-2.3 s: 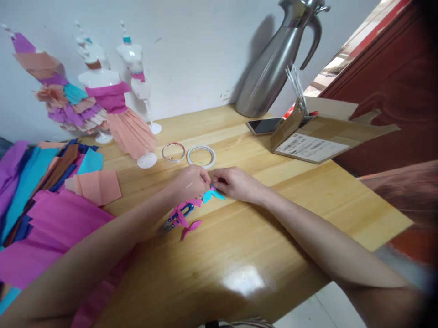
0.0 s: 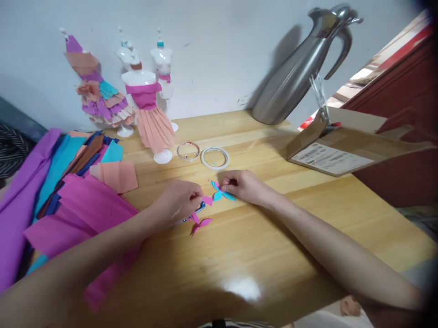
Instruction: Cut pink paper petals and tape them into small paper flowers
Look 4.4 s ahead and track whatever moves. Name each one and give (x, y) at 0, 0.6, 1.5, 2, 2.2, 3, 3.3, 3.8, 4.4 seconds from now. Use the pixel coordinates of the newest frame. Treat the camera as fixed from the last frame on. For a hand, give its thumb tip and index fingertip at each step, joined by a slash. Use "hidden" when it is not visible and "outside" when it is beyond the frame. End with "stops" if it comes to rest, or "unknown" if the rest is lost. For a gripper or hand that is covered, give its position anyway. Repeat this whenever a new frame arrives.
blue and pink paper flower: (220, 192) (221, 191) (218, 191) (233, 184) (189, 199) (164, 209) stops
left hand: (196, 199)/(197, 206) (185, 195)/(188, 199) (188, 195)/(191, 198) (176, 189)/(179, 193) (160, 190)/(163, 193) (155, 209)/(158, 215) (159, 211)/(165, 210) (169, 206)/(175, 208) (192, 200)/(190, 198)
right hand: (224, 187)/(229, 190) (224, 184)/(221, 185) (223, 190)/(224, 193) (228, 182)/(234, 186) (189, 197)/(198, 198) (176, 192)/(176, 198) (193, 183)/(190, 192) (191, 205)/(192, 210) (186, 206)/(192, 203)

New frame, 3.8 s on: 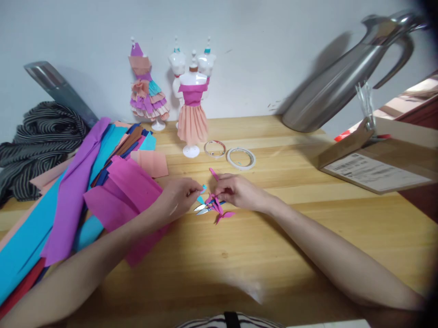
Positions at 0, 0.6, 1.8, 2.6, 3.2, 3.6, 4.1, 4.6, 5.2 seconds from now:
pink paper petal piece: (214, 196) (222, 190) (206, 187) (204, 190) (198, 181) (196, 181) (193, 190) stops
left hand: (198, 192)/(202, 195) (223, 188)/(218, 188) (206, 187)/(208, 194) (202, 187)/(202, 184) (198, 182)/(196, 179) (196, 186)/(197, 182) (196, 188)/(195, 182) (192, 186)/(191, 187) (190, 186)/(191, 190)
right hand: (218, 195)/(219, 199) (219, 191)/(222, 191) (207, 193)/(199, 174) (206, 194)/(201, 177) (201, 190)/(198, 188) (200, 185)/(199, 183) (193, 187)/(198, 186) (196, 187)/(200, 188) (201, 187)/(201, 191)

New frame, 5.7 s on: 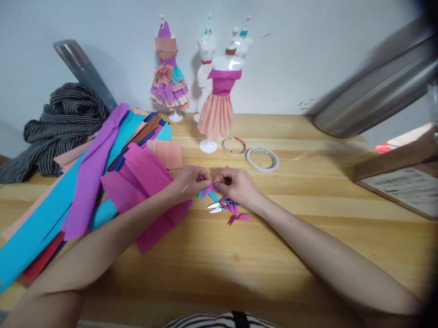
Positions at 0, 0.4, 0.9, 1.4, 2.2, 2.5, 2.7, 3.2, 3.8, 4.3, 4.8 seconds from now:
left hand: (209, 184)/(208, 188) (207, 184)/(206, 188) (206, 181)/(207, 185) (206, 183)/(207, 188) (208, 184)/(206, 190) (204, 185)/(206, 192) (199, 184)/(204, 186) (201, 186)/(198, 188) (201, 185)/(199, 189) (203, 184)/(197, 186) (193, 189)/(194, 193)
right hand: (217, 184)/(218, 188) (216, 187)/(218, 190) (217, 194)/(214, 198) (226, 188)/(217, 193) (222, 192)/(214, 198) (221, 192)/(214, 198) (220, 187)/(215, 192) (211, 195)/(212, 198) (212, 197)/(213, 201) (217, 192)/(219, 194) (221, 193)/(223, 196)

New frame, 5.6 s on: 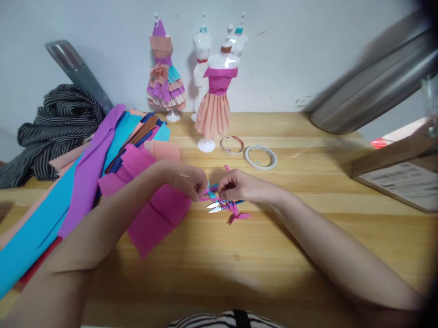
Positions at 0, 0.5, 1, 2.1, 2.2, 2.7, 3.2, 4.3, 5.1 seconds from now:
pink paper petal piece: (209, 193) (211, 190) (211, 189) (212, 188) (211, 187) (213, 185) (214, 174) (218, 163) (218, 172)
left hand: (194, 197)/(192, 200) (200, 186)/(194, 187) (201, 182)/(205, 185) (202, 186)/(203, 193) (199, 188)/(203, 196) (195, 196)/(208, 194) (195, 195)/(209, 193) (194, 195)/(202, 197) (197, 193)/(209, 190)
right hand: (224, 198)/(224, 203) (222, 186)/(223, 189) (223, 184)/(223, 187) (222, 182)/(222, 185) (222, 182)/(222, 186) (222, 182)/(223, 186) (224, 169)/(224, 174) (227, 166)/(229, 172) (218, 171)/(226, 176)

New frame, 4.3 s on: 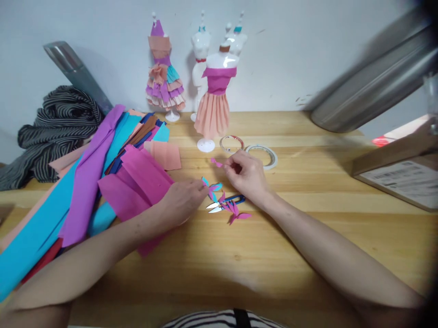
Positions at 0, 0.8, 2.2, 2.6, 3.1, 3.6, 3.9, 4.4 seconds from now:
pink paper petal piece: (217, 163) (217, 171) (211, 175) (218, 187) (218, 191) (211, 182) (211, 181) (214, 186)
left hand: (194, 195)/(202, 196) (197, 193)/(209, 190) (196, 182)/(204, 181) (213, 182)/(217, 184) (221, 197)/(214, 202) (210, 185)/(210, 191) (212, 184)/(210, 189) (215, 188)/(212, 186)
right hand: (227, 166)/(229, 172) (218, 171)/(226, 176) (213, 183)/(218, 183) (224, 193)/(227, 192) (222, 194)/(227, 190) (209, 190)/(211, 191) (212, 188)/(209, 178) (212, 187)/(218, 183)

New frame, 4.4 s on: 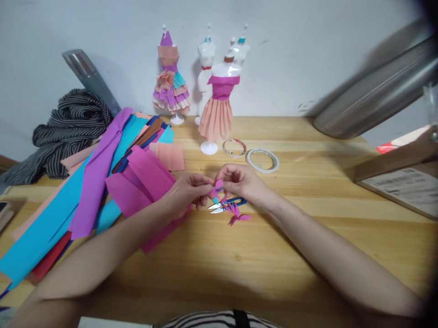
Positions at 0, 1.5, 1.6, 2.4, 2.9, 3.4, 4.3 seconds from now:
left hand: (218, 189)/(215, 187) (213, 192)/(208, 195) (214, 192)/(207, 195) (209, 191)/(204, 197) (202, 194)/(200, 201) (201, 193)/(205, 200) (199, 192)/(210, 192)
right hand: (215, 187)/(221, 183) (212, 190)/(218, 188) (212, 189)/(217, 187) (218, 182)/(214, 181) (216, 182)/(203, 178) (217, 184)/(205, 181) (216, 185)/(208, 185)

